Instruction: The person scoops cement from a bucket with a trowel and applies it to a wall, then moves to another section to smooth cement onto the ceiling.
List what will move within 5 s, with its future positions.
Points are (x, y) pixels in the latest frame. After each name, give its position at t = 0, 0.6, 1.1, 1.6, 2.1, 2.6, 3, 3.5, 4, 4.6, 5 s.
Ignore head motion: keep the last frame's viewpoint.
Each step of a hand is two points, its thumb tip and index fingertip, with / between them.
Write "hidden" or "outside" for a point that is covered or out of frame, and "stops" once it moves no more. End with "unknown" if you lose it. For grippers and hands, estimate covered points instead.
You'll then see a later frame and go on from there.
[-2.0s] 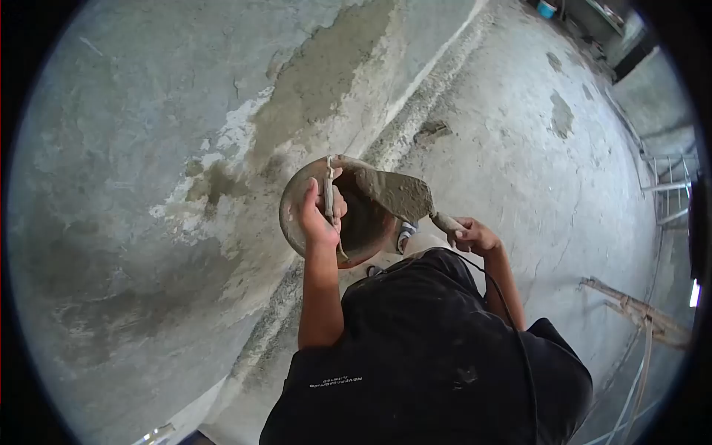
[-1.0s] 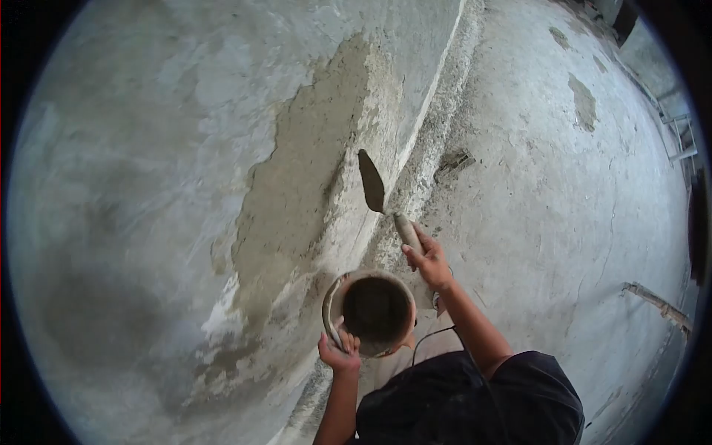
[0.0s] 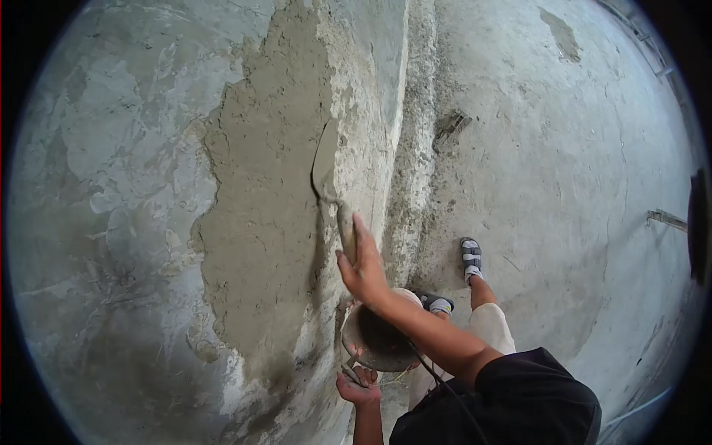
cement-stained orange bucket: (384, 334) (393, 328) (401, 323) (405, 325) (405, 324) (419, 302) (427, 284) (440, 278) (444, 283) (433, 284) (412, 280)
pointed masonry trowel: (328, 189) (327, 184) (344, 178) (365, 179) (384, 218) (402, 242) (477, 283) (454, 271) (440, 302) (421, 311) (428, 310)
left hand: (333, 373)/(356, 353) (346, 368)/(369, 350) (353, 368)/(376, 353) (357, 367)/(381, 353) (360, 358)/(384, 346) (379, 329)/(400, 322) (391, 318)/(412, 323) (408, 323)/(422, 337) (428, 329)/(432, 344) (444, 330)/(445, 344) (356, 329)/(382, 333)
right hand: (341, 256)/(359, 219) (352, 259)/(362, 218) (359, 247)/(371, 210) (369, 240)/(385, 209) (391, 268)/(402, 239) (433, 278)/(428, 256) (527, 300)/(517, 276) (481, 290)/(476, 280) (473, 318)/(465, 309) (459, 316)/(452, 301) (480, 315)/(471, 306)

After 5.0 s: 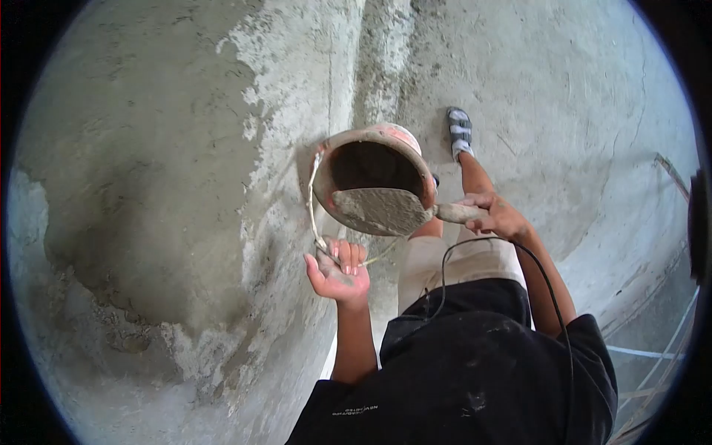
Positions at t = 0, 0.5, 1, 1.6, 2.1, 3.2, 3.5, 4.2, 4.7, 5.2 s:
cement-stained orange bucket: (374, 178) (354, 190) (355, 195) (354, 198) (354, 195) (359, 196) (358, 201) (364, 246) (357, 341) (376, 374)
pointed masonry trowel: (400, 212) (351, 105) (257, 125) (237, 129) (245, 119) (237, 78) (293, 112) (398, 162) (416, 303) (383, 338)
left hand: (301, 253)/(336, 256) (298, 257)/(330, 259) (291, 260)/(321, 259) (295, 262)/(319, 263) (298, 259)/(323, 260) (305, 259)/(332, 261) (305, 260)/(331, 263) (311, 280)/(327, 273) (268, 386)/(297, 368) (260, 395)/(296, 385)
right hand: (469, 227)/(457, 211) (417, 186)/(415, 142) (298, 207)/(307, 172) (271, 216)/(292, 172) (274, 207)/(292, 165) (272, 165)/(296, 122) (309, 176)/(328, 143) (433, 217)/(448, 167) (489, 306)/(466, 271) (435, 338)/(437, 301)

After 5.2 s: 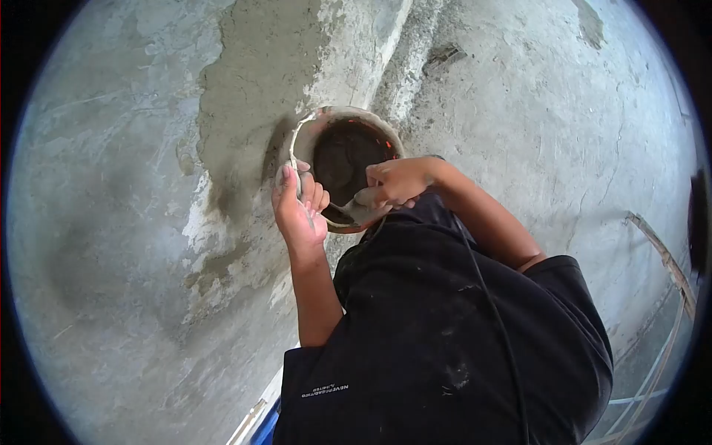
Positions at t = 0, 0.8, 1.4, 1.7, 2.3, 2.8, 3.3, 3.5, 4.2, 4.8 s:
cement-stained orange bucket: (345, 168) (323, 198) (315, 222) (309, 228) (309, 237) (412, 248) (443, 179) (417, 148) (462, 225) (611, 211)
pointed masonry trowel: (347, 207) (355, 76) (292, 103) (294, 112) (374, 212) (438, 232) (473, 199) (449, 170) (464, 204) hidden
left hand: (283, 168)/(305, 166) (250, 219)/(281, 214) (253, 238)/(281, 238) (264, 239)/(284, 234) (295, 229)/(311, 239) (407, 210)/(416, 225) (427, 134)/(432, 162) (418, 122)/(419, 147) (477, 244)/(483, 242) (617, 206)/(615, 208)
right hand: (379, 205)/(383, 195) (390, 115)/(396, 105) (289, 148)/(311, 129) (302, 153)/(321, 137) (388, 243)/(402, 226) (463, 251)/(466, 232) (574, 205)/(581, 198) (571, 223)/(567, 226) (520, 30)/(522, 29) (457, 59)/(448, 51)

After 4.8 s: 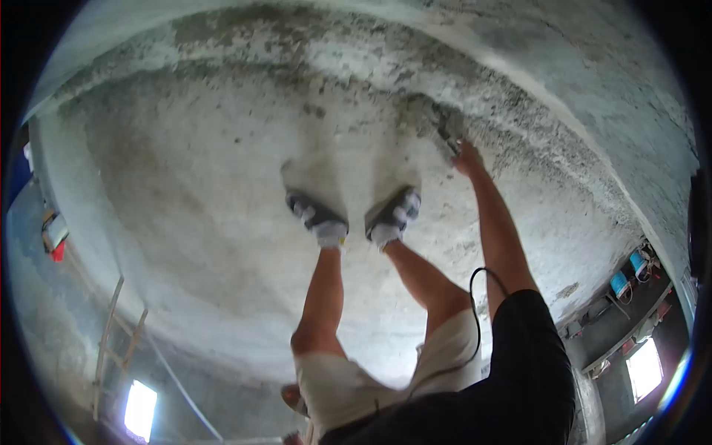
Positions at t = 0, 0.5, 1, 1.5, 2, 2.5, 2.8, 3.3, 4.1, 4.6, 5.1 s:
cement-stained orange bucket: (295, 398) (268, 373) (236, 337) (221, 319) (258, 339) (223, 323) (217, 307) (243, 321) (252, 328) (239, 320) (240, 325)
pointed masonry trowel: hidden hidden (257, 336) (243, 327) (280, 345) (249, 327) (244, 315) (267, 327) (273, 330) (259, 319) (259, 319)
rectangular plastering float: (447, 133) (398, 194) hidden hidden hidden hidden hidden hidden hidden hidden hidden
left hand: (302, 406)/(299, 403) (313, 259)/(315, 262) (235, 363)/(242, 369) (214, 358)/(222, 365) (244, 354)/(252, 364) (215, 355)/(223, 367) (212, 350)/(219, 363) (239, 348)/(248, 351) (250, 356)/(258, 361) (238, 350)/(247, 357) (241, 352)/(249, 358)
right hand: (446, 161)/(460, 145) (399, 198)/(411, 192) unknown

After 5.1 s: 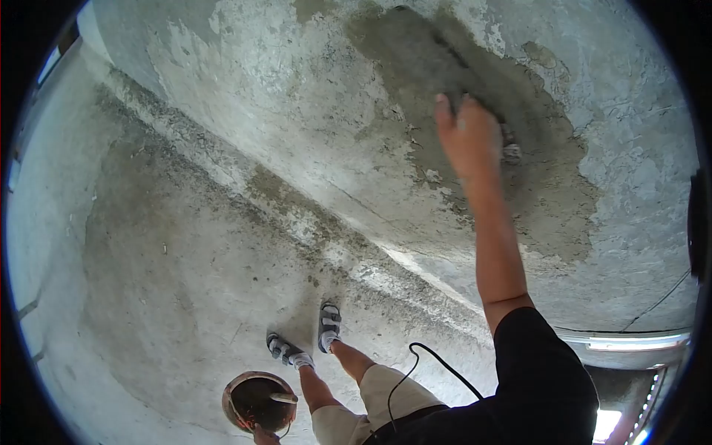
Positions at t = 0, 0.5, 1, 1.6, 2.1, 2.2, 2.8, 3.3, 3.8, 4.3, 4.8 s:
cement-stained orange bucket: (259, 403) (262, 406) (265, 408) (252, 404) (270, 396) (273, 395) (288, 380) (293, 372) (300, 364) (311, 360) (362, 364)
pointed masonry trowel: (280, 397) (283, 403) (285, 405) (273, 406) (291, 396) (293, 398) (307, 386) (312, 376) (318, 373) (331, 370) (380, 375)
rectangular plastering float: (447, 80) (397, 56) (361, 146) (372, 193) (390, 216) (389, 237) (401, 245) (480, 215) (442, 254) (389, 286) (378, 293)
left hand: (254, 426)/(261, 431) (256, 430)/(263, 428) (254, 431)/(260, 432) (242, 432)/(250, 434) (256, 419)/(262, 430) (257, 423)/(263, 434) (271, 405)/(274, 415) (277, 390)/(280, 399) (282, 390)/(285, 402) (295, 385)/(296, 396) (348, 375)/(345, 388)
right hand: (429, 109)/(442, 126) (369, 82)/(389, 98) (354, 160)/(368, 166) (388, 204)/(397, 209) (418, 223)/(424, 229) (405, 238)/(411, 242) (438, 251)/(442, 252) (525, 249)/(527, 256) (497, 272)/(503, 273) (418, 283)/(417, 284) (433, 318)/(438, 313)

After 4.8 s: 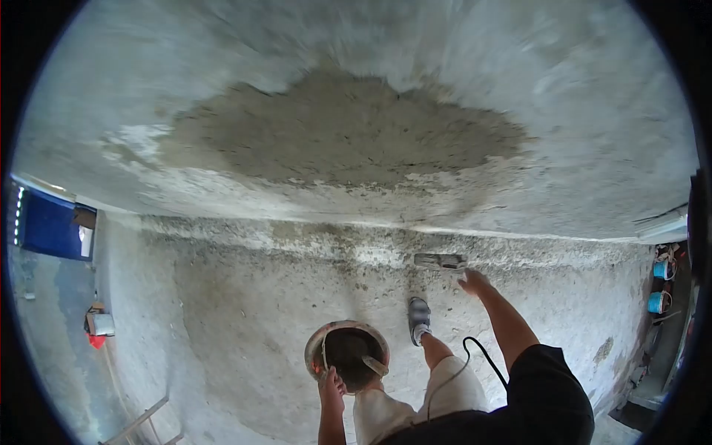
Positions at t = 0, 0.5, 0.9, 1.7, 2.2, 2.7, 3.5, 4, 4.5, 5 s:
cement-stained orange bucket: (347, 356) (311, 431) outside outside outside outside outside outside outside outside
pointed masonry trowel: (372, 364) outside outside outside outside outside outside outside outside outside
left hand: (332, 368)/(333, 379) (326, 434)/(333, 435) outside outside outside outside outside outside outside unknown
right hand: (458, 282)/(466, 273) (475, 433)/(475, 434) (461, 442)/(461, 440) outside outside outside outside outside outside outside

